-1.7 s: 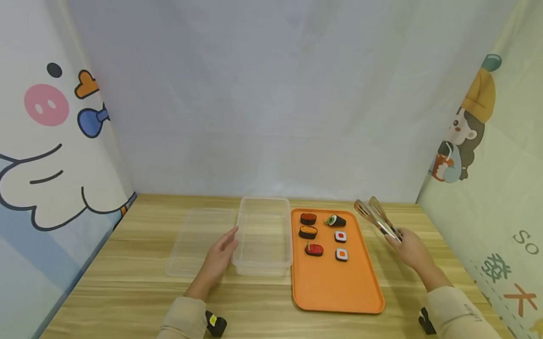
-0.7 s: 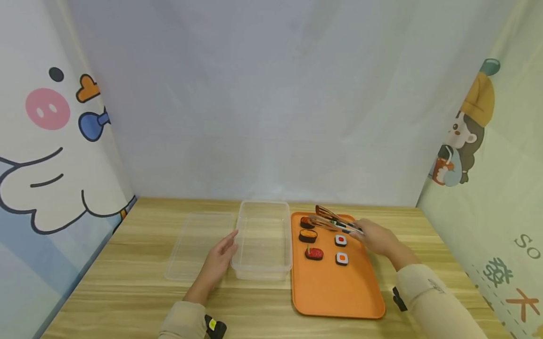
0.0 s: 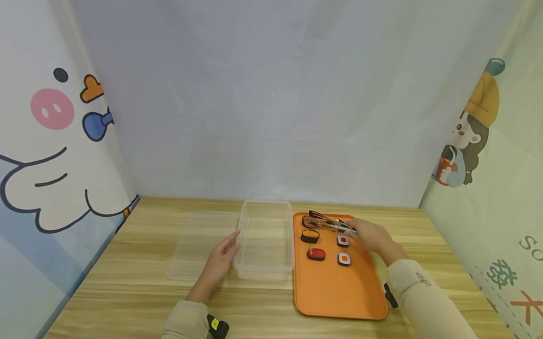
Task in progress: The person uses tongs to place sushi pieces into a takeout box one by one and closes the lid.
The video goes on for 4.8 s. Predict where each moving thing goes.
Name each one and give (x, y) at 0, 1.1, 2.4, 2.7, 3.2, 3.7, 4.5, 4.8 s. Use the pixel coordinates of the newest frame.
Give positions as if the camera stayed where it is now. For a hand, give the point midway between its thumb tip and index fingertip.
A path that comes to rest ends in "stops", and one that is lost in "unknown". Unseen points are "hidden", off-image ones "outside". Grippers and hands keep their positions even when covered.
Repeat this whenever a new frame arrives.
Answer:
metal tongs: (334, 224) (319, 209) (276, 217) (277, 217) (288, 214) (324, 213) (365, 225) (362, 227)
dark red roe sushi: (310, 222) (291, 206) (253, 218) (253, 220) (258, 224) stops
right hand: (337, 227) (324, 214) (282, 215) (281, 215) (293, 214) (323, 214) (365, 225) (361, 227)

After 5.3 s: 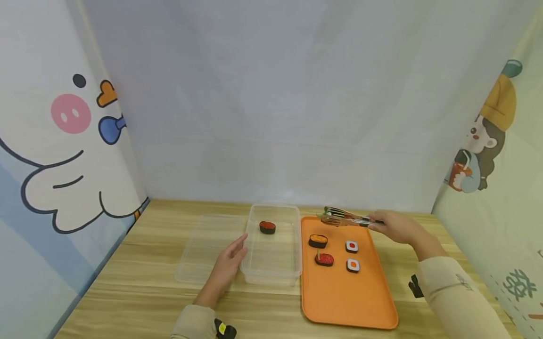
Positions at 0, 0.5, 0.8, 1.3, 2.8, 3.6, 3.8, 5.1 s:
metal tongs: (356, 219) (328, 212) (315, 212) (313, 215) (346, 230) (344, 240) (344, 237) (291, 227)
cone hand roll sushi: (329, 218) (298, 212) (288, 213) (287, 216) (282, 225) stops
orange roe sushi: (318, 241) (318, 241) (318, 241) (318, 241) (318, 241) (317, 241) (317, 238) (266, 231)
right hand: (359, 223) (330, 212) (319, 212) (317, 212) (348, 229) (347, 237) (348, 235) (300, 225)

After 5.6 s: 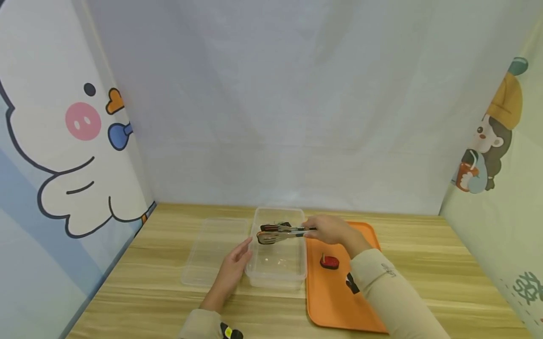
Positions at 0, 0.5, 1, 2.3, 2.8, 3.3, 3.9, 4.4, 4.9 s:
metal tongs: (290, 232) (295, 230) (311, 224) (363, 252) (362, 258) (355, 239) (312, 228) (298, 229) (300, 227)
orange roe sushi: (266, 237) (266, 242) (268, 253) stops
bright red topped sushi: (330, 263) (330, 263) (330, 263) (330, 263) (333, 259) (325, 238) (287, 229) (276, 231) (293, 245)
right hand: (298, 228) (303, 226) (318, 225) (368, 250) (365, 258) (361, 241) (321, 229) (309, 230) (308, 225)

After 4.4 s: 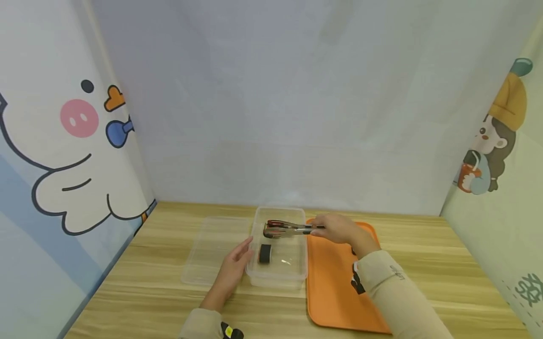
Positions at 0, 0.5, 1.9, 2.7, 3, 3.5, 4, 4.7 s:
metal tongs: (296, 229) (298, 227) (376, 240) (383, 247) (369, 235) (328, 223) (298, 227) (292, 228)
bright red topped sushi: (272, 231) (289, 246) stops
square maki with red center: (358, 249) (358, 249) (358, 249) (354, 245) (340, 231) (299, 221) (273, 227) (266, 240)
right hand: (307, 231) (306, 225) (377, 239) (385, 245) (372, 234) (334, 222) (306, 225) (300, 225)

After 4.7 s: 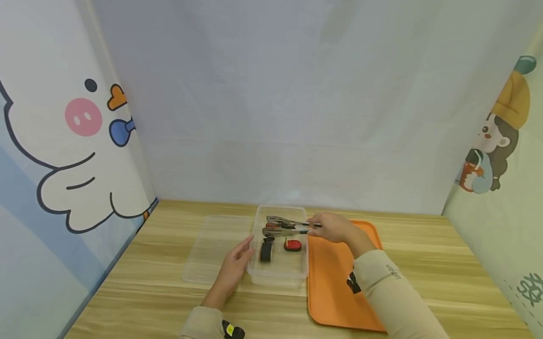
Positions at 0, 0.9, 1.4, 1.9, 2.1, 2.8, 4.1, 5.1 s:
metal tongs: (294, 227) (322, 224) (356, 238) (388, 265) (389, 267) (379, 254) (379, 268) (333, 240)
square maki with orange center: (361, 267) (361, 267) (361, 267) (361, 267) (360, 267) (347, 265) (346, 266) (300, 238)
right hand: (302, 224) (328, 223) (360, 236) (390, 263) (392, 267) (383, 255) (382, 266) (339, 239)

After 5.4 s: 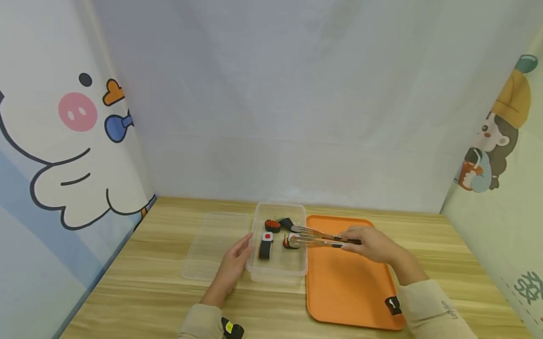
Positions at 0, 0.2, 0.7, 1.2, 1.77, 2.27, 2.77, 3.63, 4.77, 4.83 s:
metal tongs: (327, 239) (327, 239) (337, 237) (359, 231) (384, 229) (400, 239) (399, 243) hidden (407, 259) (407, 259)
square maki with orange center: (294, 239) (293, 241) (289, 256) stops
right hand: (333, 238) (333, 237) (341, 236) (359, 233) (382, 235) (396, 241) (394, 245) unknown

